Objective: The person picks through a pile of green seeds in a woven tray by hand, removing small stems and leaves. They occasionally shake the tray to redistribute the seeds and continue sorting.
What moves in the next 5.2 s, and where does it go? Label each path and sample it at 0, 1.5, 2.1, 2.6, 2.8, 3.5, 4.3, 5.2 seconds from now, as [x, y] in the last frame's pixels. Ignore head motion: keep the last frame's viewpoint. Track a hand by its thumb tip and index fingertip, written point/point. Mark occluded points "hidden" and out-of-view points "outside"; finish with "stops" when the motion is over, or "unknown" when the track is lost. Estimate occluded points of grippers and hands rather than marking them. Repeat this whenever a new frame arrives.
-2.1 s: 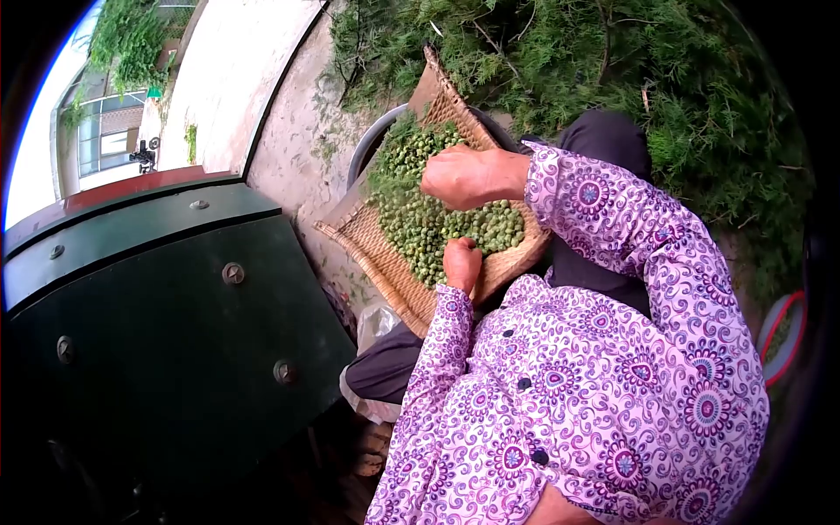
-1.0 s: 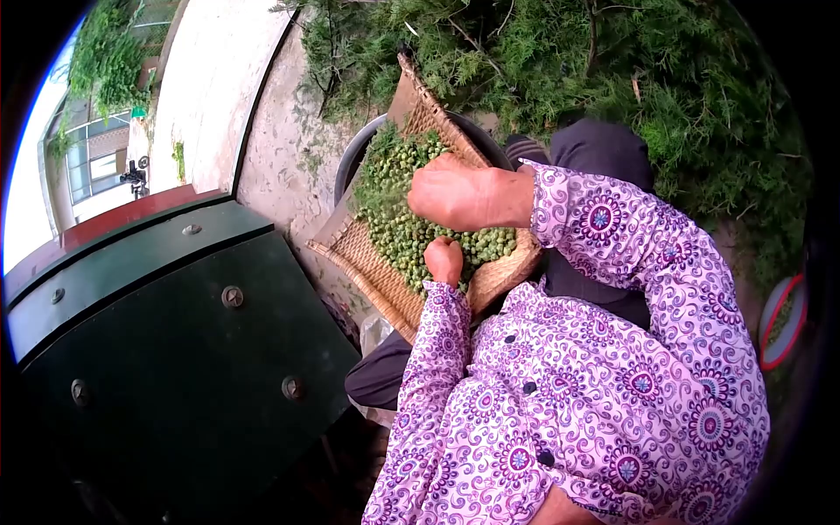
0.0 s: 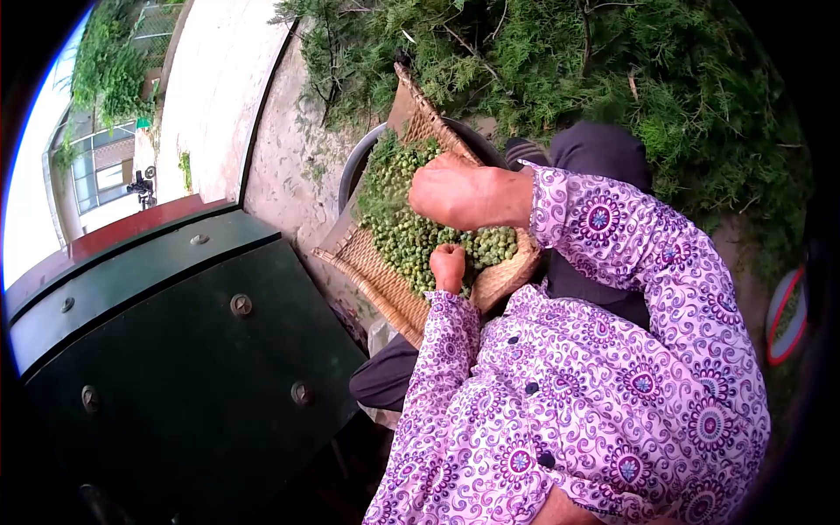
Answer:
left hand: [458, 247]/[458, 249] [433, 251]/[432, 257] [406, 274]/[407, 271] [401, 179]/[388, 157] [443, 161]/[444, 154] [460, 251]/[459, 245] [460, 240]/[461, 242] [443, 249]/[444, 253]
right hand: [442, 206]/[441, 205] [453, 224]/[443, 214] [437, 241]/[426, 238] [372, 102]/[370, 93] [397, 47]/[402, 34] [367, 122]/[369, 111] [368, 158]/[372, 146] [376, 183]/[379, 168]

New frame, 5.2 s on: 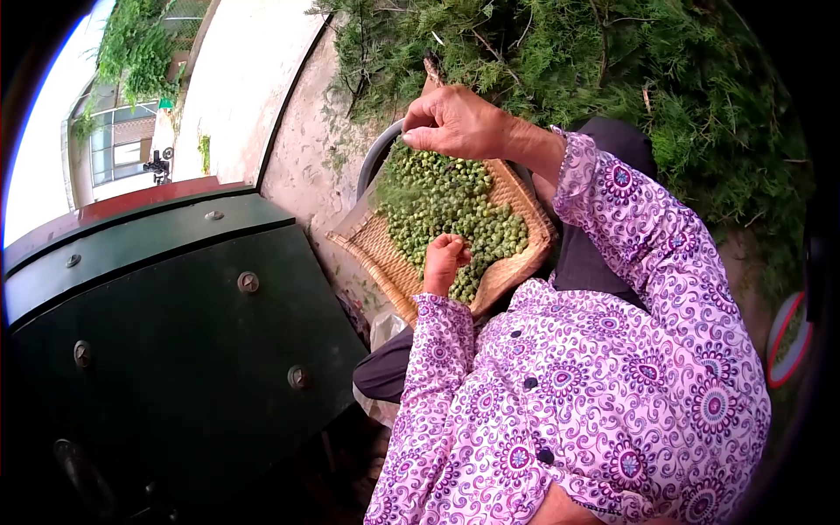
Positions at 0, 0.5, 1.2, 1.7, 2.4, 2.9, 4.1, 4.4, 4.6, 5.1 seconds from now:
left hand: [460, 238]/[461, 242] [437, 130]/[421, 106] [485, 260]/[482, 243] [454, 282]/[452, 276] [474, 249]/[472, 244] [471, 244]/[470, 245] [431, 248]/[429, 241] [459, 251]/[457, 241] [461, 254]/[459, 249] [434, 242]/[436, 238]
right hand: [406, 139]/[410, 130] [426, 36]/[422, 40] [408, 82]/[409, 86] [412, 96]/[417, 103] [396, 99]/[400, 103] [396, 97]/[403, 103] [446, 227]/[444, 216] [427, 215]/[423, 202] [425, 207]/[429, 195] [446, 230]/[424, 213]

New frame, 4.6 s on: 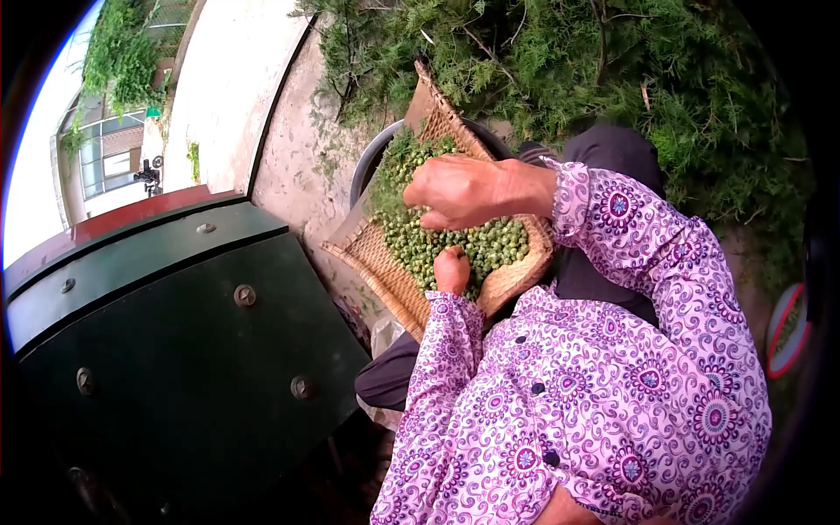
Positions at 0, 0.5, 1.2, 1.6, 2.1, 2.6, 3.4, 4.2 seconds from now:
left hand: [464, 256]/[462, 251] [438, 248]/[440, 244] [455, 136]/[456, 110] [422, 189]/[409, 177] [345, 260]/[346, 255] [278, 278]/[283, 267] [291, 265]/[299, 254] [314, 239]/[325, 231]
right hand: [430, 216]/[433, 203] [450, 238]/[427, 220] [468, 215]/[460, 212] [459, 193]/[453, 180] [474, 206]/[462, 188] [450, 264]/[420, 238] [501, 220]/[490, 209] [480, 207]/[484, 205]

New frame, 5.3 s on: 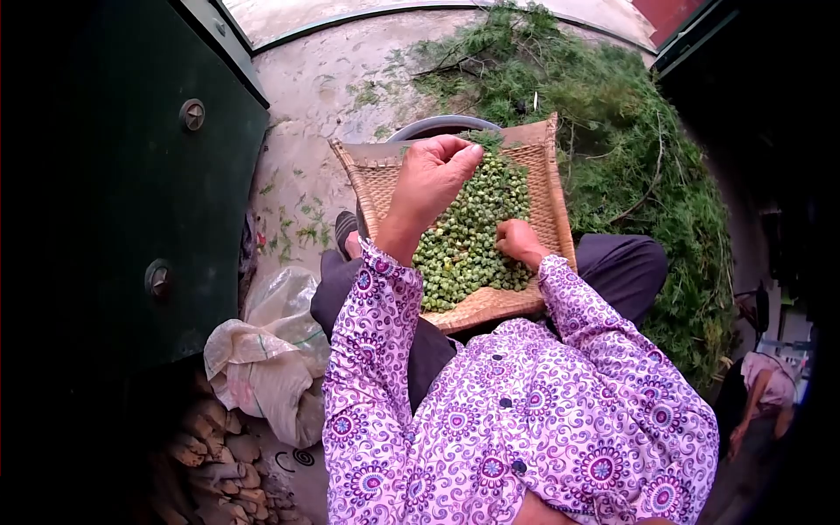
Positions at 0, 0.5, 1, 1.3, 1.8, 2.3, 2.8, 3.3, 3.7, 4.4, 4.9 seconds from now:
clump of green cypress leaves: [456, 159] [456, 159] [456, 159] [456, 159] [456, 159] [456, 159] [456, 159] [456, 159] [428, 144] [451, 166] [475, 190]
small green sprig: hidden [519, 216] [520, 215] [507, 218] [528, 223] [551, 213] hidden hidden hidden hidden hidden
left hand: [479, 148]/[477, 154] [525, 225]/[508, 199] [510, 222]/[512, 212] [504, 212]/[509, 202] [512, 235]/[517, 218] [503, 222]/[501, 222] [473, 188]/[464, 162] [397, 148]/[394, 134] [393, 148]/[388, 135] [395, 143]/[395, 131] [462, 169]/[456, 158]
right hand: [504, 240]/[502, 237] [523, 211]/[524, 211] [531, 205]/[532, 203] [512, 226]/[503, 216] [546, 204]/[531, 195] [569, 191]/[552, 185] [566, 160]/[562, 159] [472, 138]/[492, 123] [423, 140]/[449, 127] [417, 163]/[417, 168] [479, 175]/[475, 170]

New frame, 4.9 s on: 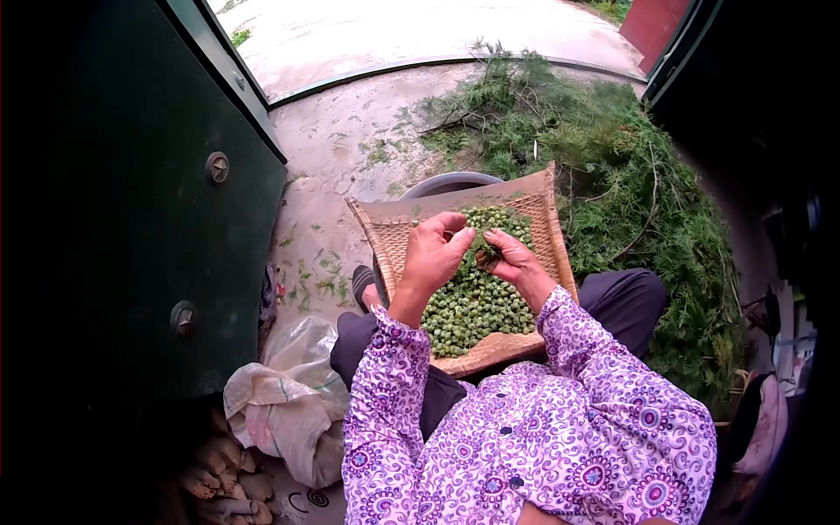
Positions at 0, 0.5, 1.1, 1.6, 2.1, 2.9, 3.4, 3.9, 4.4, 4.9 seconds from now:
clump of green cypress leaves: [482, 249] [506, 239] [503, 248] [504, 245] [506, 248] [510, 253] [512, 262] [512, 262] [520, 289] [638, 226]
left hand: [470, 231]/[464, 220] [507, 266]/[508, 260] [503, 263]/[504, 252] [502, 259]/[501, 249] [495, 240]/[497, 234] [511, 268]/[513, 259] [513, 271]/[509, 266] [511, 258]/[507, 269] [535, 310]/[540, 300] [492, 300]/[496, 296]
right hand: [487, 233]/[482, 228] [514, 227]/[504, 224] [506, 234]/[499, 233] [509, 232]/[500, 231] unknown

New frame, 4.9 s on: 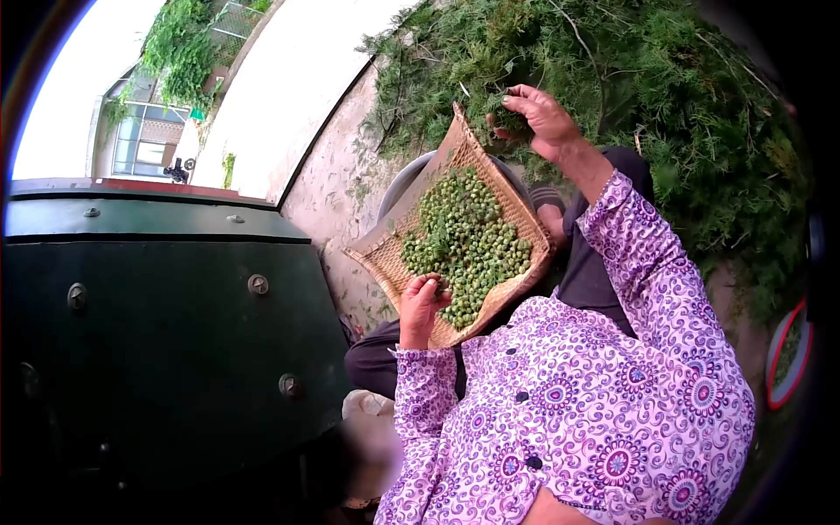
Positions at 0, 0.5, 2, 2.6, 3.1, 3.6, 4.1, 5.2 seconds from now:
left hand: [433, 280]/[437, 274] [465, 284]/[468, 282] [489, 278]/[484, 273] [461, 275]/[463, 275] [464, 265]/[464, 265] [447, 271]/[447, 272] [467, 267]/[465, 267] [411, 218]/[395, 204]
right hand: [504, 98]/[499, 95] [479, 135]/[472, 119] [454, 199]/[456, 205] [452, 197]/[455, 205] [449, 207]/[449, 206] [453, 208]/[456, 207] [447, 203]/[451, 204] [455, 207]/[454, 207]

